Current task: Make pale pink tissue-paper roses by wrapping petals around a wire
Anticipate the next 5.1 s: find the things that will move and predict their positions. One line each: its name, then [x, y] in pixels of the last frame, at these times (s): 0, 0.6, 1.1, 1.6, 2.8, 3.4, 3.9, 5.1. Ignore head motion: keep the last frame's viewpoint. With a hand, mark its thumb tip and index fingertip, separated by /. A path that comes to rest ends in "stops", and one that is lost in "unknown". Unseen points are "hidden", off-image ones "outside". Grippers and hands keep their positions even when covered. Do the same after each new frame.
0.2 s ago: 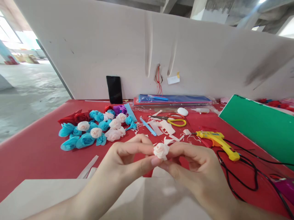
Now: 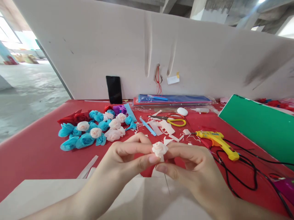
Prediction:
pale pink paper rose on wire stem: [159, 150] [160, 159] [167, 183] [166, 169] [161, 171] [161, 171] [159, 172] [156, 167]
left hand: [160, 154]/[163, 170] [160, 164]/[168, 177] [165, 179]/[169, 177] [167, 168]/[173, 157] [166, 173]/[178, 178] [163, 175]/[173, 182] [164, 176]/[177, 179] [166, 173]/[169, 157]
right hand: [150, 168]/[154, 174] [157, 177]/[144, 199] [156, 197]/[152, 205] [154, 173]/[150, 169] [152, 178]/[162, 197] [164, 174]/[174, 200] [158, 169]/[171, 195] [154, 179]/[169, 196]

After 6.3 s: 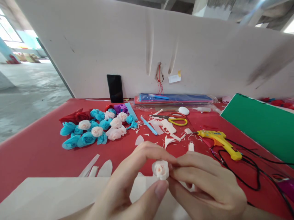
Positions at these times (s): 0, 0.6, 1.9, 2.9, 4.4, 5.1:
pale pink paper rose on wire stem: [161, 170] [158, 167] [163, 166] [162, 173] [166, 159] [169, 175]
left hand: [167, 176]/[180, 165] [176, 193]/[176, 157] [165, 169]/[173, 178] [170, 175]/[174, 188] [167, 160]/[171, 182] [171, 179]/[181, 218]
right hand: [162, 166]/[167, 182] [164, 167]/[165, 181] [151, 176]/[171, 193] [153, 180]/[169, 200] [149, 186]/[160, 184] [161, 189]/[163, 198]

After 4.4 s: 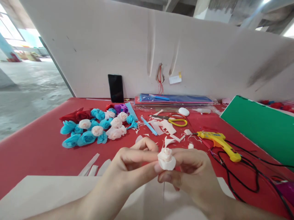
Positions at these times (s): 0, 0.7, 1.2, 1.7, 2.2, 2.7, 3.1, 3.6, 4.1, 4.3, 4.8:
pale pink paper rose on wire stem: [166, 159] [169, 174] [160, 156] [162, 167] [172, 194] [172, 176] [172, 172] [166, 182] [177, 177] [176, 173] [166, 155]
left hand: [167, 160]/[171, 181] [171, 178]/[181, 216] [164, 160]/[167, 178] [170, 177]/[175, 197] [175, 194]/[184, 214] [166, 168]/[182, 185] [171, 179]/[180, 181] [174, 181]/[177, 194] [175, 171]/[186, 181] [181, 171]/[175, 196] [175, 164]/[182, 178]
right hand: [149, 185]/[161, 184] [161, 189]/[163, 198] [164, 160]/[158, 172] [164, 185]/[157, 195] [160, 197]/[158, 206] [164, 171]/[156, 163] [163, 168]/[154, 165] [164, 181]/[147, 173] [161, 186]/[152, 186] [160, 185]/[149, 201] [162, 169]/[159, 179]

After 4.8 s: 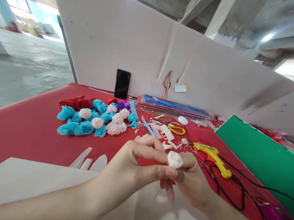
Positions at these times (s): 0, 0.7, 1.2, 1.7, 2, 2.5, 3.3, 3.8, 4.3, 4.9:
pale pink paper rose on wire stem: [175, 160] [169, 151] [170, 152] [170, 152] [169, 152] [158, 149] [144, 164] stops
left hand: [183, 171]/[192, 185] [169, 156]/[179, 142] [169, 157]/[177, 144] [170, 160]/[177, 149] [169, 157]/[177, 148] [143, 132]/[145, 137] [118, 168]/[113, 176] [115, 172]/[119, 176] [113, 176]/[117, 178] [112, 178]/[117, 179]
right hand: [169, 174]/[163, 184] [167, 162]/[166, 173] [168, 164]/[168, 174] [171, 167]/[171, 167] [170, 165]/[170, 168] [159, 161]/[155, 168] [145, 179]/[142, 186] [145, 178]/[142, 185] [146, 178]/[145, 185] [145, 178]/[143, 186]

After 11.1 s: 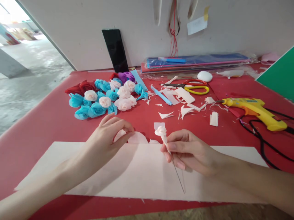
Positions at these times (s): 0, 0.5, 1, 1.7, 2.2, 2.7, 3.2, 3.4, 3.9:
pale pink paper rose on wire stem: [161, 132] [173, 118] [213, 133] hidden [221, 110] [214, 121] [195, 117] [188, 115] [182, 110]
pale pink tissue-paper petal: [137, 138] [140, 134] [179, 121] [196, 103] [192, 100] [196, 109] [186, 104] [182, 103] [187, 98]
left hand: [129, 130]/[131, 137] [132, 121]/[130, 123] [177, 111]/[184, 108] unknown
right hand: [166, 145]/[166, 150] [167, 130]/[171, 139] [206, 129]/[187, 136] [204, 123]/[186, 119] [201, 113]/[197, 112] [194, 120]/[186, 117] [185, 117]/[187, 121] [183, 123]/[196, 87] [185, 116]/[188, 117]

